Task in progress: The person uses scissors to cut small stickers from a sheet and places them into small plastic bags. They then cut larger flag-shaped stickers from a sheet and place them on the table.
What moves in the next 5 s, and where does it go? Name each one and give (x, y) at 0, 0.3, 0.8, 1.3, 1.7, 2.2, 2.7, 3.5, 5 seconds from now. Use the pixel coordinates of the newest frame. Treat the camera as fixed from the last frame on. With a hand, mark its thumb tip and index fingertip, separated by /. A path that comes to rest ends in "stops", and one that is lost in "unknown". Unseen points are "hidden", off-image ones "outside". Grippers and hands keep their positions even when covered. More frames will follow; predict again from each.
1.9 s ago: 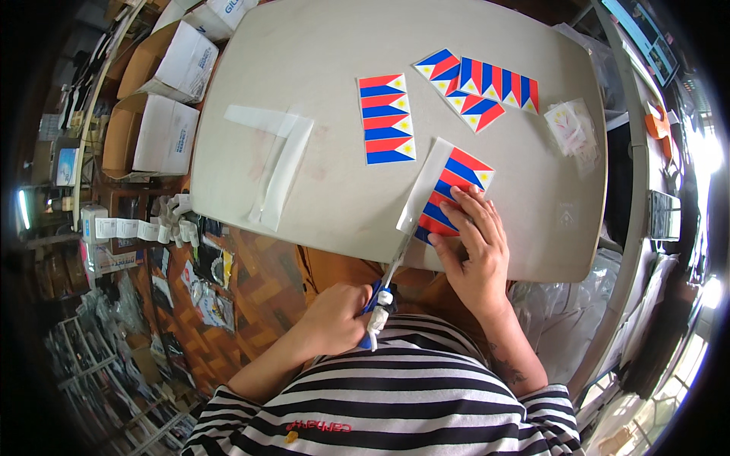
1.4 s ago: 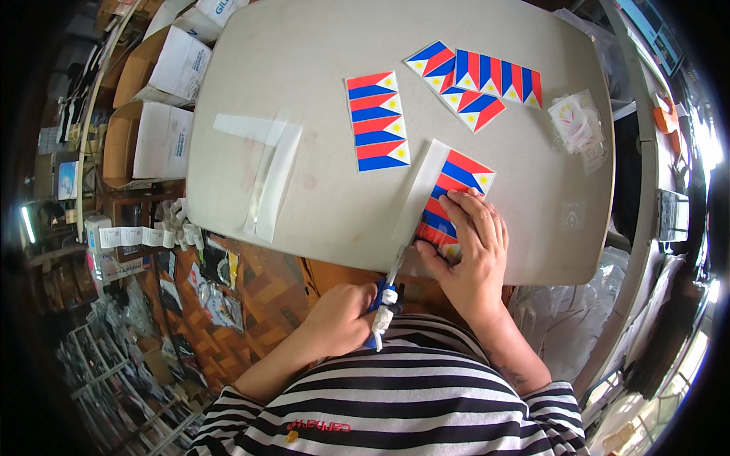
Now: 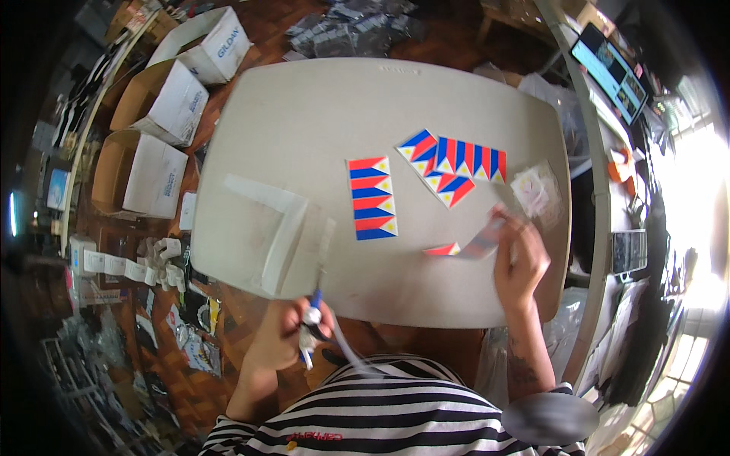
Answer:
blue-handled scissors: (315, 303) (285, 250) (293, 297) (362, 190) (403, 165) (359, 168) (333, 182) (311, 187) (347, 289)
flag sticker strip: (470, 244) (435, 188) (461, 197) (461, 197) (452, 194) (414, 197) (385, 294) (441, 135) (471, 142)
flag sticker strip: (372, 197) (372, 197) (372, 197) (372, 197) (372, 197) (372, 197) (372, 197) (458, 145) hidden
clear film offcut strips: (283, 237) (304, 252) (339, 277) hidden hidden hidden hidden hidden hidden
left hand: (326, 329)/(314, 325) (300, 257)/(281, 245) (317, 308)/(309, 304) (361, 215)/(343, 213) (397, 185)/(376, 183) (359, 185)/(347, 181) (344, 193)/(335, 187) (334, 182)/(332, 178) (363, 297)/(365, 296)
right hand: (503, 233)/(500, 224) (462, 170)/(457, 155) (364, 314)/(355, 259) (529, 373)/(545, 360) (455, 245)/(466, 219) (417, 248)/(432, 224) (426, 309)/(425, 296) (430, 153)/(464, 121) (607, 403)/(614, 402)

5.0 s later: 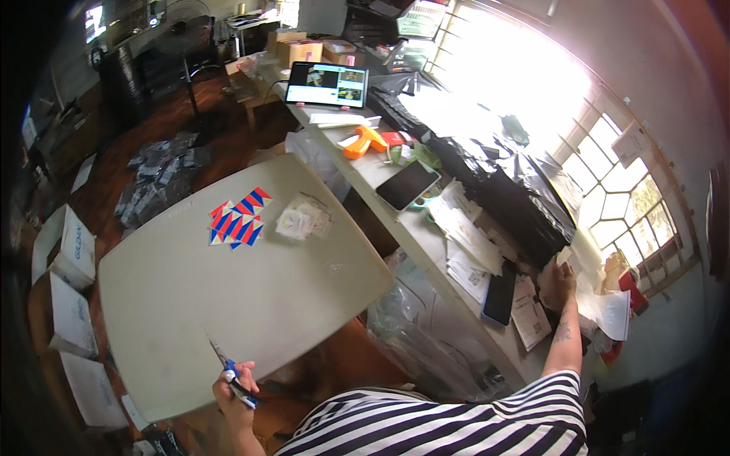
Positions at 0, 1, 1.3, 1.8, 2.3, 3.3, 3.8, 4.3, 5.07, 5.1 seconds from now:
blue-handled scissors: (230, 370) (182, 441) (265, 430) (269, 420) (277, 414) (257, 398) (236, 380) (219, 358) (212, 419) (212, 422)
clear sheet with two rows of flag stickers: hidden (172, 287) (248, 300) (249, 313) (252, 316) (251, 316) (250, 319) (251, 320) (232, 327) (232, 327)
left hand: (243, 369)/(247, 369) (197, 438)/(189, 428) (280, 442)/(281, 437) (283, 433)/(291, 434) (290, 426)/(294, 424) (269, 406)/(281, 411) (249, 389)/(256, 391) (229, 367)/(236, 371) (232, 448)/(247, 445) (233, 452)/(248, 449)
right hand: (556, 267)/(563, 259) (187, 278)/(184, 262) (265, 290)/(257, 267) (264, 382)/(241, 367) (269, 377)/(244, 368) (264, 381)/(248, 372) (263, 383)/(246, 373) (263, 384)/(252, 377) (199, 390)/(173, 361) (202, 397)/(175, 373)

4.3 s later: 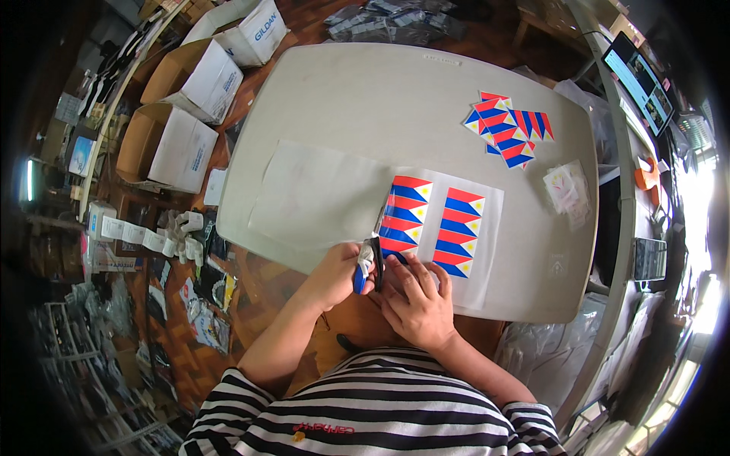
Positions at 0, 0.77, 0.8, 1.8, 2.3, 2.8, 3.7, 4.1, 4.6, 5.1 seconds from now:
blue-handled scissors: (372, 243) (317, 326) (311, 326) (323, 303) (360, 328) (355, 327) (352, 324) (358, 301) (358, 284) (356, 285)
clear sheet with two rows of flag stickers: (431, 225) (412, 221) (412, 221) (414, 218) (420, 238) (417, 237) stops
left hand: (374, 259)/(377, 269) (313, 378)/(327, 371) (308, 381)/(321, 372) (324, 321)/(331, 321) (352, 348)/(354, 352) (359, 351)/(361, 350) (349, 346)/(345, 346) (358, 318)/(359, 329) (363, 304)/(367, 317) (363, 303)/(366, 313)
right hand: (389, 299)/(386, 284) (314, 250)/(312, 204) (309, 257)/(302, 215) (408, 294)/(426, 258) (392, 310)/(390, 284) (392, 312)/(384, 283) (381, 320)/(371, 284) (391, 317)/(374, 285) stops

